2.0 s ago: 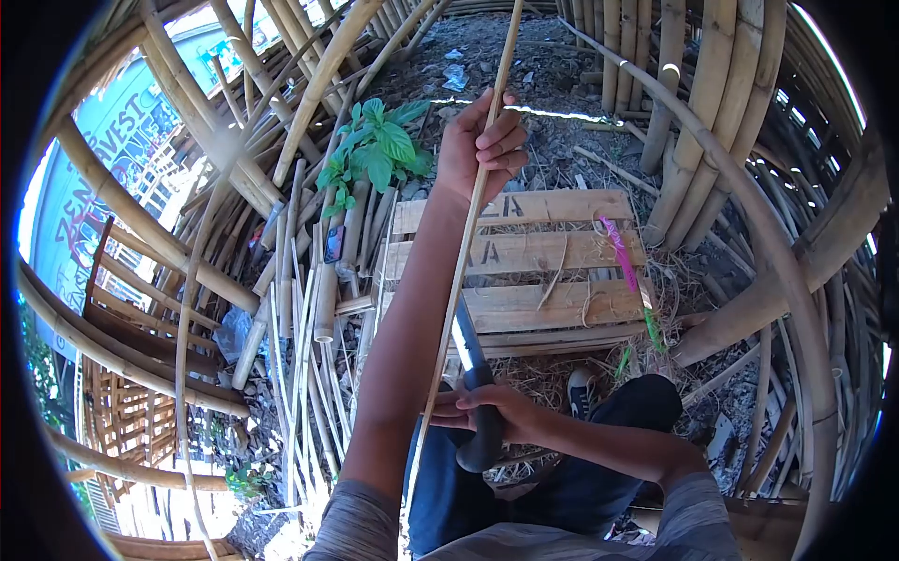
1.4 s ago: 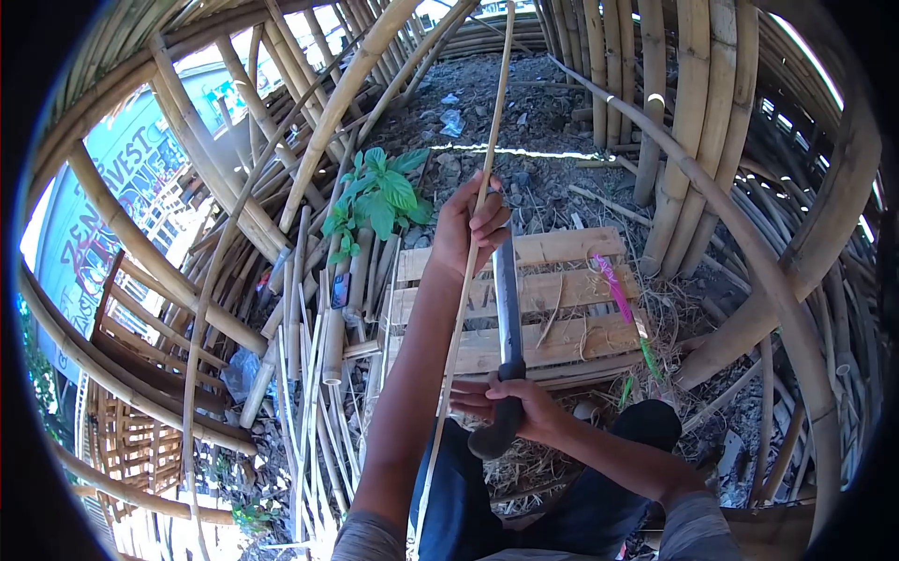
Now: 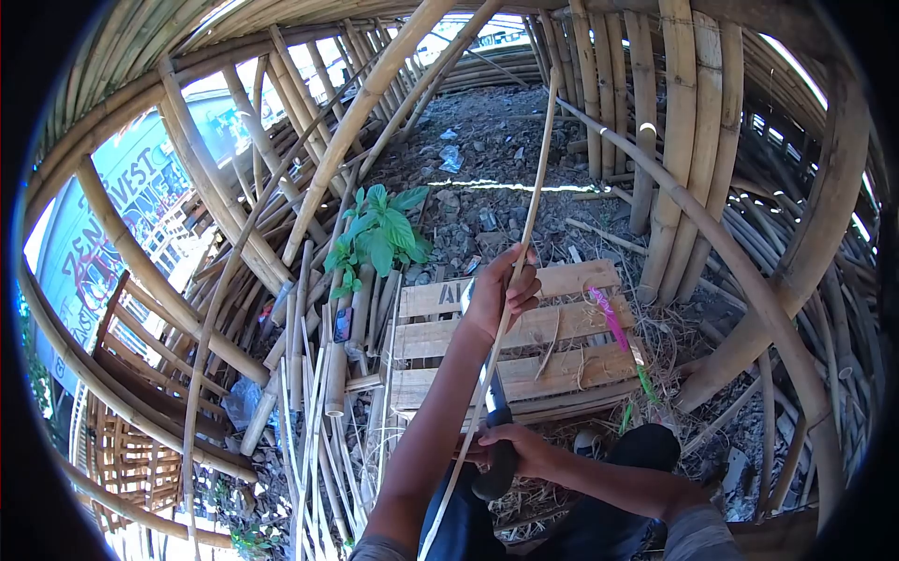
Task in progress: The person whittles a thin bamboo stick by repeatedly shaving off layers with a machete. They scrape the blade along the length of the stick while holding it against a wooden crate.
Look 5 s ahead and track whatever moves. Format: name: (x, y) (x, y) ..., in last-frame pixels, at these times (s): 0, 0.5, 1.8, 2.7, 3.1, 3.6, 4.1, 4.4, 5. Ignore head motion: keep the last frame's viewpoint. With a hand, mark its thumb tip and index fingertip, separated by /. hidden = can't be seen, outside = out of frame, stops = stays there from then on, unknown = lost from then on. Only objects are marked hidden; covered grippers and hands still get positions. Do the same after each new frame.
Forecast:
thin bamboo stick: (506, 316) (505, 328) (479, 368) (478, 387) (493, 395) (478, 385) (491, 390) (504, 402) (487, 401)
machete with black handle: (494, 393) (489, 388) (472, 380) (477, 362) (528, 312) (485, 335) (479, 374) (555, 290) (514, 338)
left hand: (515, 245)/(534, 260) (510, 272)/(526, 287) (473, 392)/(473, 403) (474, 397)/(472, 414) (490, 401)/(486, 418) (476, 393)/(471, 410) (486, 400)/(484, 421) (494, 418)/(486, 436) (480, 414)/(476, 430)
right hand: (483, 440)/(486, 439) (482, 439)/(475, 442) (522, 410)/(532, 400) (528, 392)/(533, 384) (562, 348)/(573, 343) (537, 365)/(543, 358) (536, 393)/(543, 384) (581, 333)/(590, 330) (561, 362)/(567, 355)

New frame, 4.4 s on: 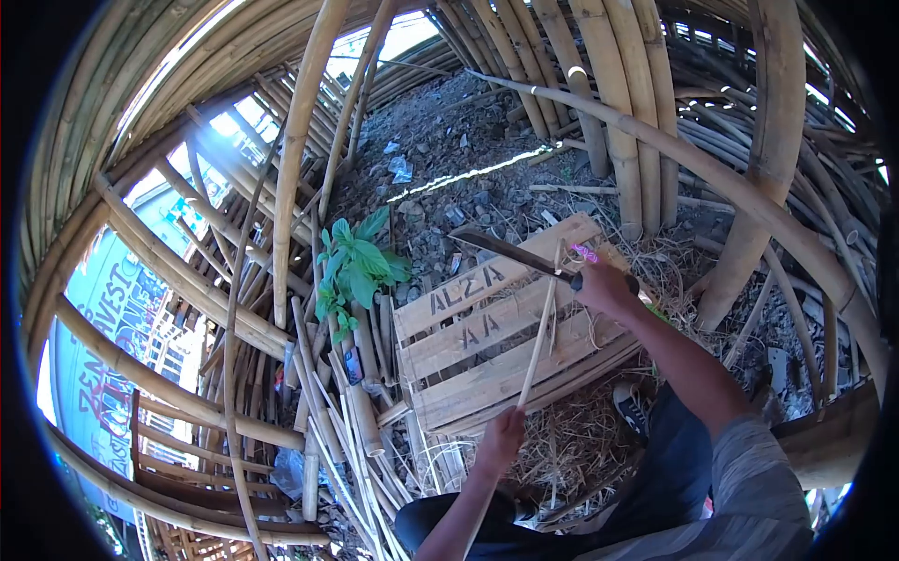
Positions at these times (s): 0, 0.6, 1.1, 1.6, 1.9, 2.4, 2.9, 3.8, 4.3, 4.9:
thin bamboo stick: (525, 390) (509, 395) (511, 386) (484, 391) (498, 382) (501, 395) (507, 404) (504, 383) (505, 402) (525, 392)
machete with black handle: (537, 262) (514, 323) (510, 364) (565, 246) (509, 325) (539, 269) (545, 266) (514, 304) (529, 266) (536, 258)
left hand: (521, 408)/(520, 429) (506, 409)/(507, 426) (511, 401)/(511, 421) (484, 410)/(483, 430) (489, 392)/(487, 418) (494, 414)/(495, 439) (502, 428)/(502, 449) (497, 405)/(498, 427) (502, 418)/(503, 437) (511, 403)/(535, 421)
right hand: (578, 295)/(586, 288) (568, 331)/(572, 321) (568, 360)/(572, 346) (607, 278)/(615, 273) (568, 341)/(573, 325) (587, 298)/(595, 292) (585, 289)/(592, 283) (571, 319)/(574, 308) (570, 298)/(577, 286) (590, 291)/(596, 277)

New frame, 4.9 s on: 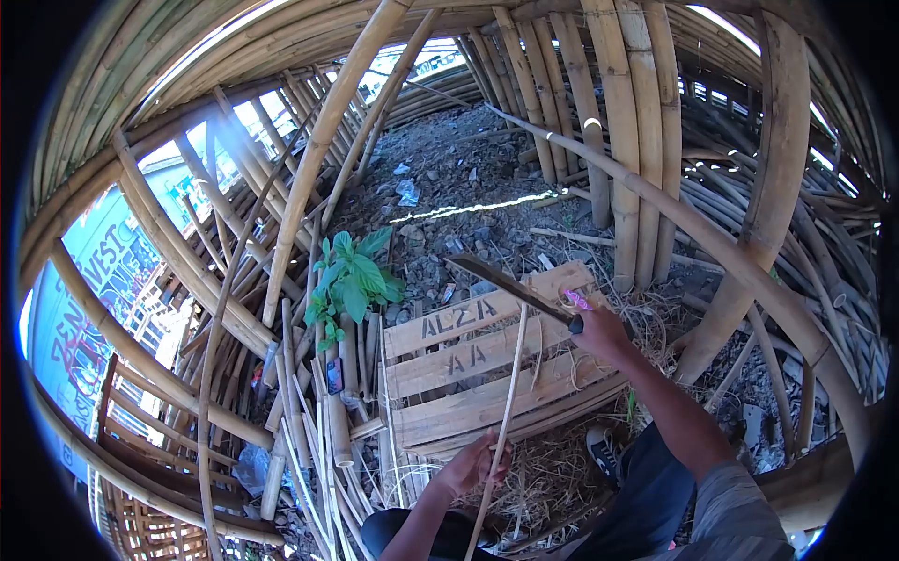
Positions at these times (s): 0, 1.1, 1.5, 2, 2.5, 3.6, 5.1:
thin bamboo stick: (506, 421) (494, 429) (501, 443) (483, 417) (487, 431) (480, 420) (476, 426)
machete with black handle: (531, 297) (505, 348) (595, 266) (483, 392) (509, 337) (493, 353) (564, 269)
left hand: (490, 429)/(512, 449) (488, 434)/(488, 459) (496, 454)/(487, 478) (482, 419)/(483, 443) (487, 433)/(486, 457) (483, 425)/(484, 447) (473, 426)/(484, 439)
right hand: (578, 334)/(585, 322) (558, 371)/(561, 360) (608, 308)/(619, 306) (544, 395)/(544, 383) (561, 358)/(564, 348) (550, 367)/(555, 353) (581, 318)/(587, 322)

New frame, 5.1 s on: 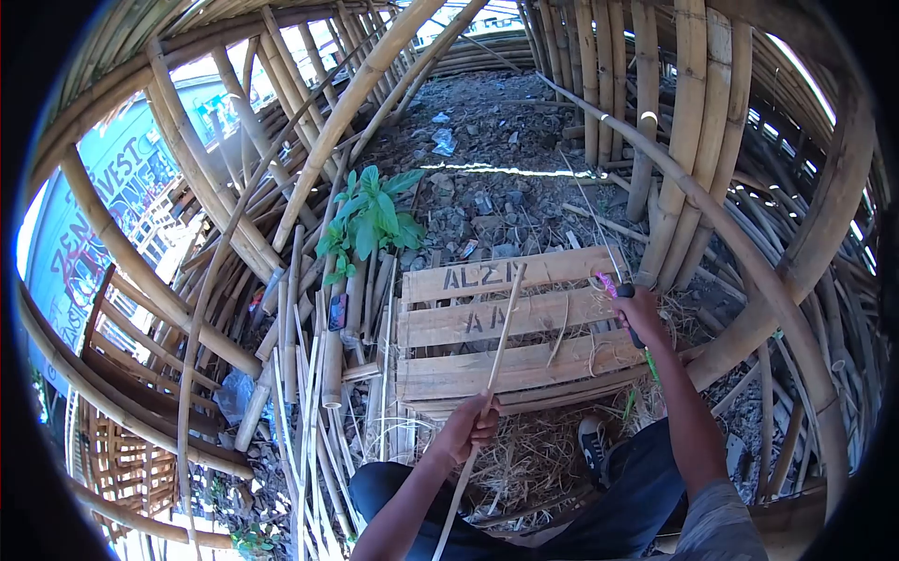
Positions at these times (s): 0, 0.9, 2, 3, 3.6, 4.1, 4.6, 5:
machete with black handle: (608, 250) (549, 279) (502, 327) (577, 249) (475, 364) (484, 358) (589, 243) (490, 343)
left hand: (487, 392)/(496, 408) (491, 408)/(490, 429) (490, 400)/(484, 425) (482, 396)/(478, 425) (480, 395)/(476, 420) (485, 408)/(478, 431) (474, 402)/(470, 430) (483, 405)/(480, 429)
right hand: (614, 303)/(619, 309) (579, 322)/(588, 321) (550, 360)/(557, 348) (615, 293)/(623, 287) (537, 384)/(540, 372) (543, 377)/(547, 366) (612, 293)/(615, 296) (551, 363)/(553, 352)

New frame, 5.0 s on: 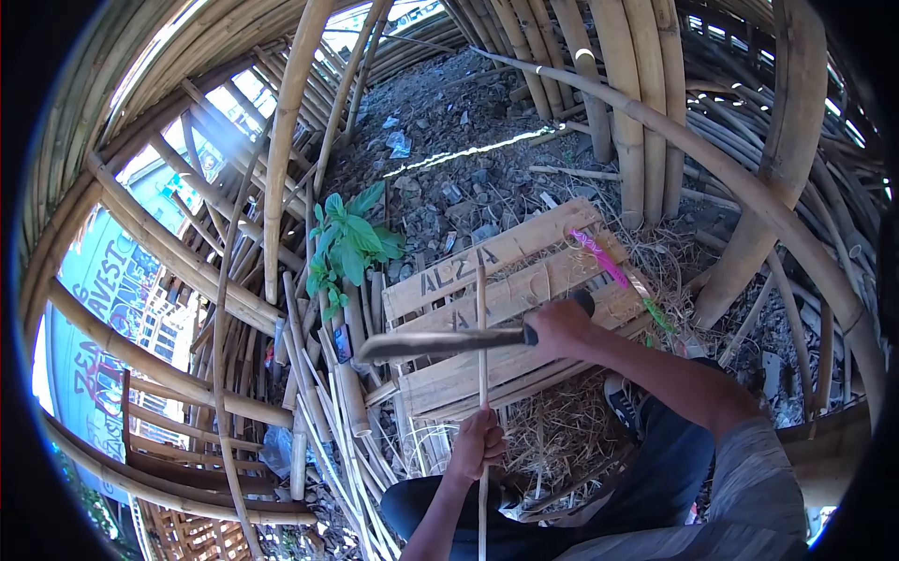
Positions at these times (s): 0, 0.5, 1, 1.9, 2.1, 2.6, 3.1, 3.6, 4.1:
thin bamboo stick: (483, 398) (499, 412) (480, 395) (487, 401) (504, 415) (493, 403) (497, 410) (504, 425) (491, 407)
machete with black handle: (472, 339) (523, 238) (470, 336) (485, 304) (586, 177) (509, 316) (489, 339) (515, 279) (526, 271)
left hand: (480, 404)/(483, 429) (496, 427)/(494, 453) (480, 402)/(482, 429) (487, 412)/(489, 435) (504, 437)/(500, 462) (492, 415)/(496, 443) (495, 416)/(496, 444) (502, 437)/(501, 463) (494, 419)/(494, 446)
right hand: (540, 343)/(540, 330) (558, 272)/(567, 268) (543, 337)/(546, 324) (546, 312)/(551, 301) (610, 224)/(618, 226) (579, 332)/(580, 321) (560, 346)/(561, 334) (565, 302)/(572, 294) (585, 307)/(590, 302)

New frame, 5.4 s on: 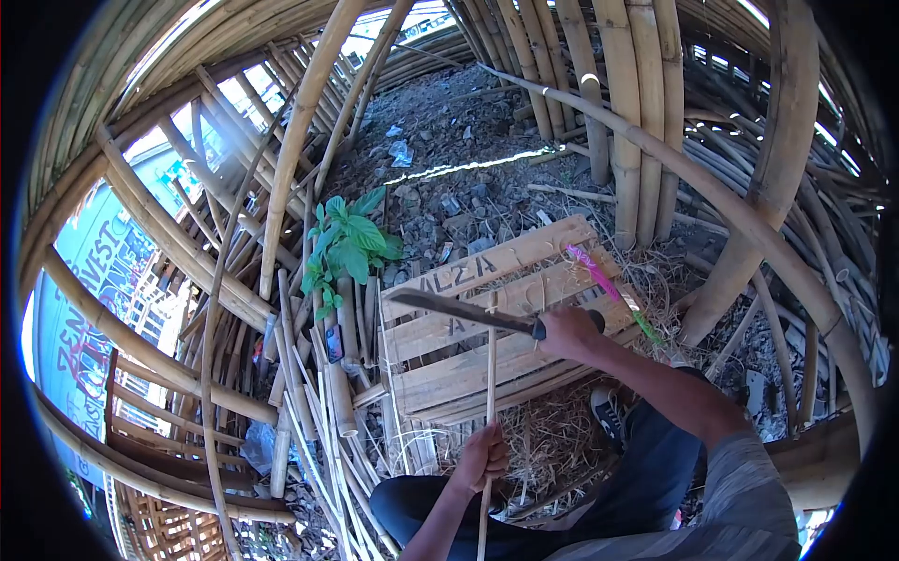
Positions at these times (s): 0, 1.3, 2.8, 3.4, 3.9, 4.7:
thin bamboo stick: (490, 415) (493, 425) (481, 415) (500, 424) (511, 415) (502, 391)
machete with black handle: (492, 317) (494, 314) (476, 350) (539, 244) (528, 247) (509, 251)
left hand: (492, 419)/(489, 444) (494, 430)/(495, 454) (487, 425)/(486, 437) (500, 436)/(499, 449) (502, 428)/(508, 451) (493, 356)/(504, 378)
right hand: (545, 342)/(548, 331) (548, 326)/(556, 321) (540, 358)/(539, 346) (568, 290)/(577, 287) (521, 316)/(532, 315) (538, 319)/(555, 317)

